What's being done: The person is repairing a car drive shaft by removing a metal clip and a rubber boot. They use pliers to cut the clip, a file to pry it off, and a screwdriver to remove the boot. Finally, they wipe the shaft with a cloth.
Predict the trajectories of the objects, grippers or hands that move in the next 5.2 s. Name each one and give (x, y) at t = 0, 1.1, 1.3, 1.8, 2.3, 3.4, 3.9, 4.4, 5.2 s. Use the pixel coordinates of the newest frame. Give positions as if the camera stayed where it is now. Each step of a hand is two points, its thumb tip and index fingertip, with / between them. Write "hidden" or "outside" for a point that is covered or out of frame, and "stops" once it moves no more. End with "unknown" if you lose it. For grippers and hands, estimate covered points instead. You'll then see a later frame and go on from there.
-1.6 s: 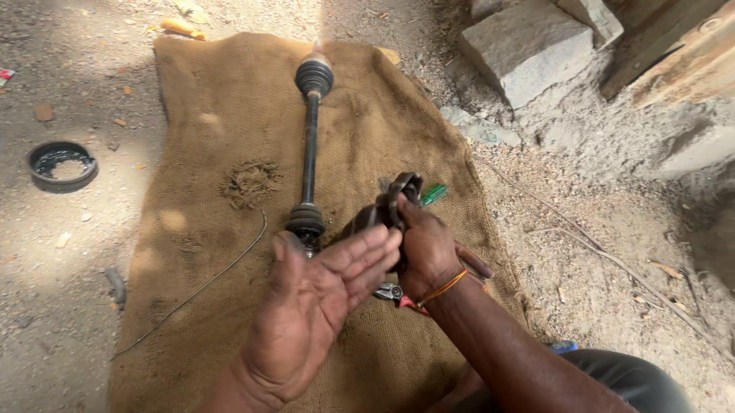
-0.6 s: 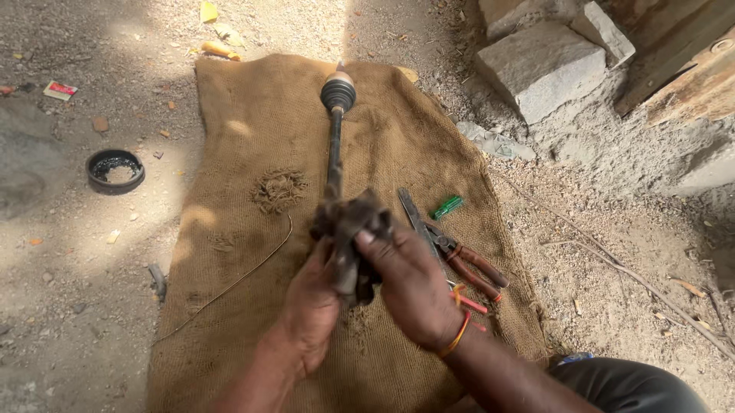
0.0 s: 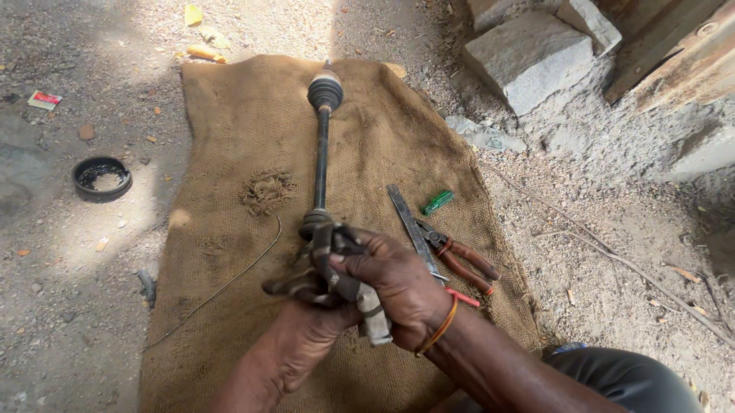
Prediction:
dark checked cloth rag: (331, 275) (334, 225) (360, 250) (355, 250) (368, 241) (366, 365) stops
yellow-sleeved screwdriver: hidden hidden hidden hidden hidden (385, 261) (394, 212) (399, 246) (370, 262)
car drive shaft with rubber boots: (320, 193) (320, 193) (320, 193) (320, 193) (320, 193) (320, 193) (320, 193) (311, 190) (303, 194)
left hand: (369, 303)/(371, 290) (271, 356)/(237, 294) (270, 365)/(234, 313) (257, 305)/(229, 276) (260, 299)/(239, 288) (238, 281)/(231, 275) (306, 285)/(275, 310) (317, 327)/(289, 341) (318, 327)/(291, 341)
right hand: (335, 258)/(322, 252) (349, 220)/(342, 219) (359, 240)/(352, 238) (360, 236)/(353, 235) (367, 232)/(358, 236) (393, 268)/(399, 259) (398, 230)/(398, 215) (377, 242)/(378, 238) (345, 270)/(346, 264)

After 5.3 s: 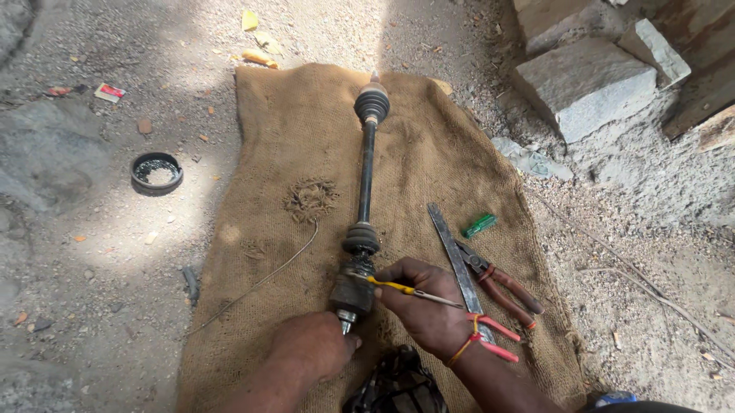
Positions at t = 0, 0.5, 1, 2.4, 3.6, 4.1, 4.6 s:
yellow-sleeved screwdriver: (404, 289) (414, 279) (439, 263) (435, 262) (422, 255) stops
car drive shaft with rubber boots: (364, 209) (366, 204) (367, 204) (369, 210) (347, 190) stops
left hand: (358, 339)/(330, 346) (361, 333)/(333, 353) (357, 334)/(337, 351) (363, 325)/(331, 318) (364, 308)/(350, 310) stops
right hand: (380, 289)/(381, 281) (388, 279)/(389, 273) (404, 269)/(405, 264) (412, 268)/(410, 263) (394, 260)/(394, 253) stops

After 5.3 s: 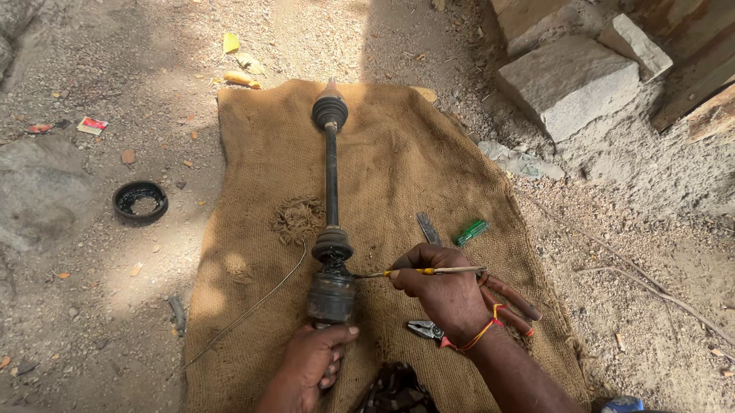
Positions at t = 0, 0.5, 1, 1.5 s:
yellow-sleeved screwdriver: (423, 271) (423, 265) (410, 262) (400, 270)
right hand: (395, 275)/(395, 276) (402, 261)/(400, 262) (408, 256)/(403, 258) (395, 263)/(388, 269)

